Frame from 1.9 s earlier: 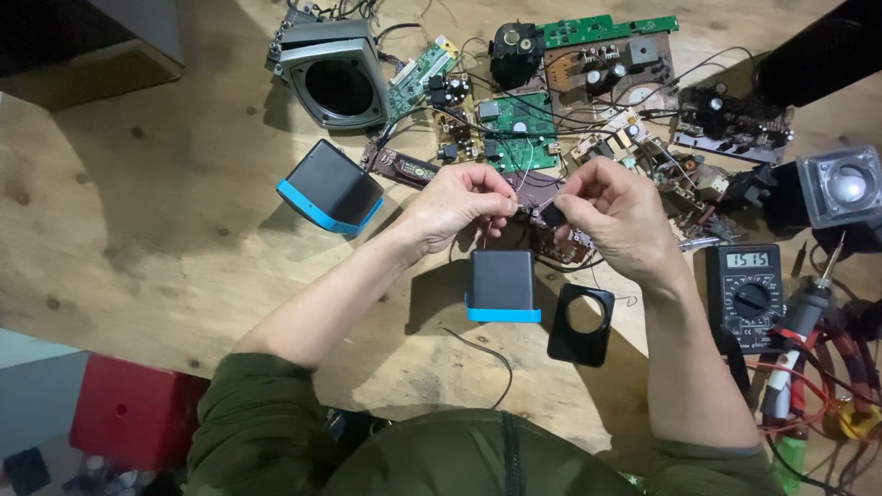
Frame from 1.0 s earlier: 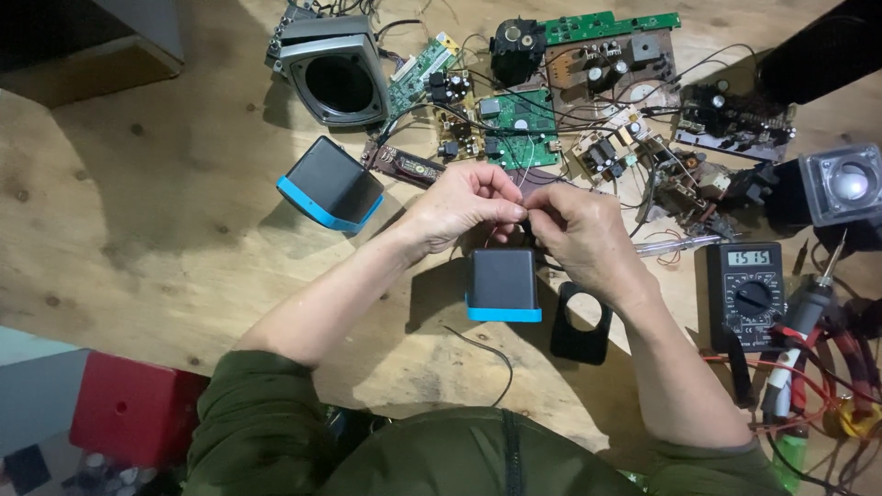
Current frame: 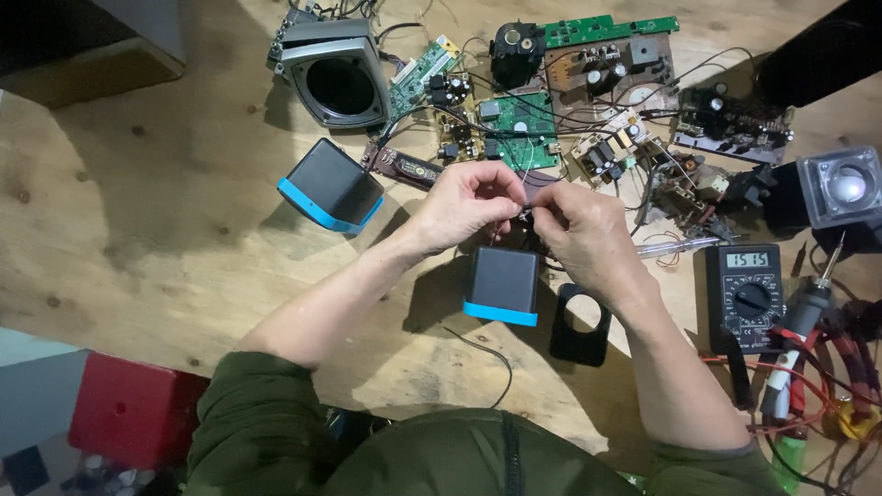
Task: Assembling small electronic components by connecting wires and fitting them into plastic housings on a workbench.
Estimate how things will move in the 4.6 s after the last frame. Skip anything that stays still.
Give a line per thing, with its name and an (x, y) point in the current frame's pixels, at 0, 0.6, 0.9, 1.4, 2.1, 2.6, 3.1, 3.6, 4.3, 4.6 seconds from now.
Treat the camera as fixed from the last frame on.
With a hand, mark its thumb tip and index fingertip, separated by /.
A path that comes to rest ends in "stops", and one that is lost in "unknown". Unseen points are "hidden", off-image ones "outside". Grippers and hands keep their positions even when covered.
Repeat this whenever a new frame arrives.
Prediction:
left hand: (520, 208)/(525, 197) (514, 198)/(516, 212) (519, 203)/(505, 213) (518, 212)/(512, 217) (518, 212)/(515, 213) (517, 211)/(516, 208) (517, 207)/(518, 203) (518, 201)/(521, 194) (514, 205)/(519, 202) (514, 205)/(517, 201)

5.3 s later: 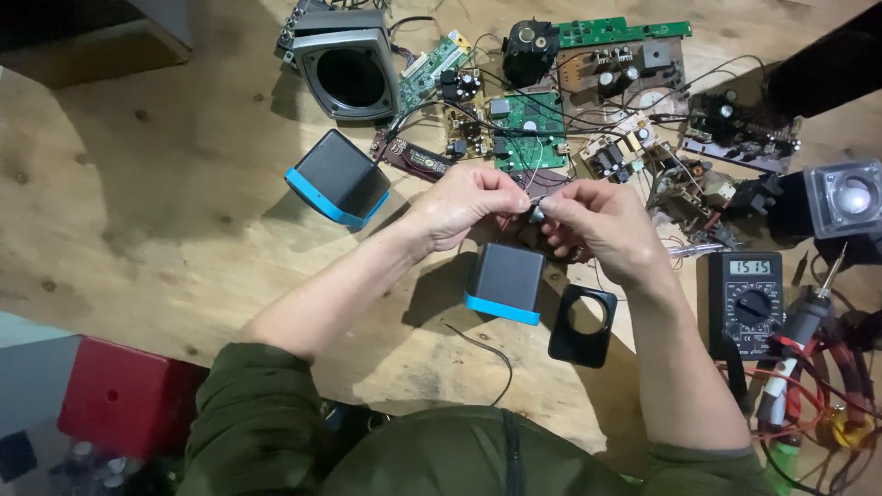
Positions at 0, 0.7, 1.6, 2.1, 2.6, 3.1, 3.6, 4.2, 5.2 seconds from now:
small piece of black tape: (537, 214) (561, 189) (544, 205) (541, 208) (542, 205) (544, 201) (566, 211) (542, 206) (534, 207)
right hand: (541, 202)/(546, 212) (575, 181)/(574, 188) (546, 204)/(557, 208) (543, 209)/(565, 206) (591, 192)/(594, 199) (540, 206)/(549, 207) (561, 216)/(571, 215) (542, 217)/(553, 218) (530, 215)/(542, 214)

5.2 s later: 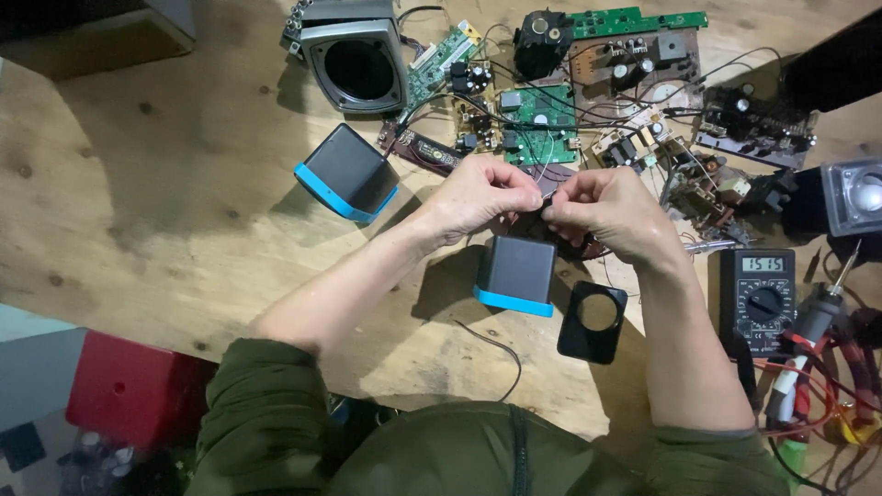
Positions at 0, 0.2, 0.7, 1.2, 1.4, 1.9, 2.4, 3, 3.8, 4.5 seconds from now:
right hand: (543, 211)/(555, 210) (543, 211)/(556, 209) (554, 187)/(546, 201) (542, 201)/(550, 191) (546, 198)/(552, 187) (544, 197)/(553, 183) (562, 170)/(549, 185) (565, 193)/(570, 191) (554, 192)/(558, 196) (545, 195)/(547, 192)

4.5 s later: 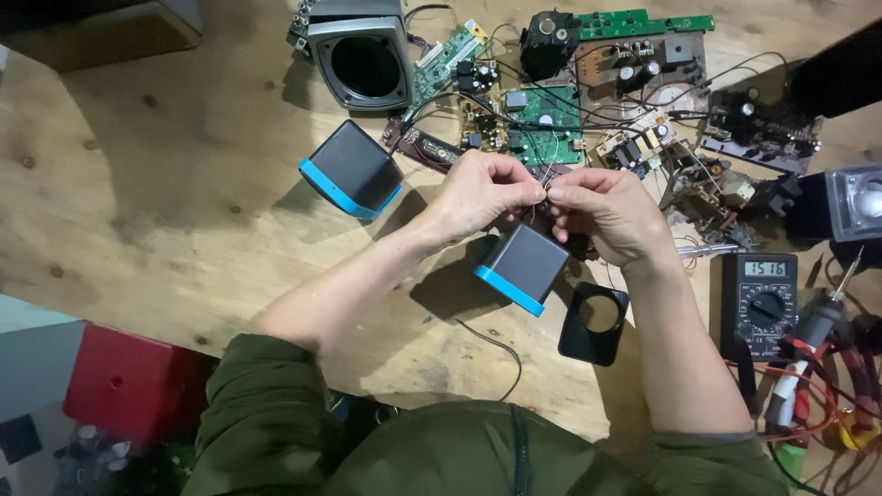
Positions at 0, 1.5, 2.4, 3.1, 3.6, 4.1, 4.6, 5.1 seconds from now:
left hand: (545, 197)/(540, 191) (530, 179)/(535, 189) (545, 193)/(538, 192) (539, 195)/(543, 195) (538, 190)/(541, 177) (538, 190)/(540, 180) (537, 190)/(536, 179) (529, 186)/(535, 183)
right hand: (549, 194)/(551, 191) (545, 185)/(549, 187) (549, 188)/(553, 190) (547, 189)/(550, 188) (540, 184)/(545, 184) stops

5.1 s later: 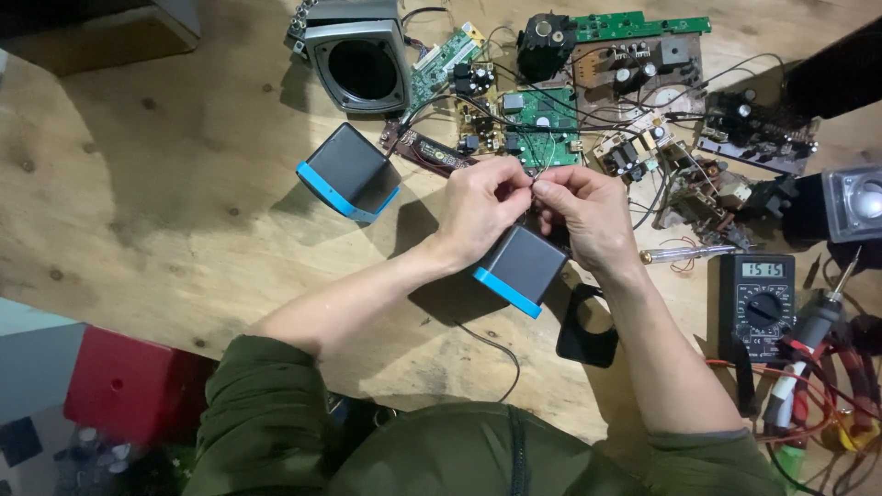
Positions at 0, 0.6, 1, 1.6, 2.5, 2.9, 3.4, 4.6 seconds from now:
right hand: (536, 183)/(539, 182) (539, 184)/(540, 186) (535, 184)/(536, 186) (543, 184)/(543, 186) (542, 184)/(541, 186) (563, 171)/(552, 179) (541, 194)/(544, 199) (532, 180)/(540, 188)

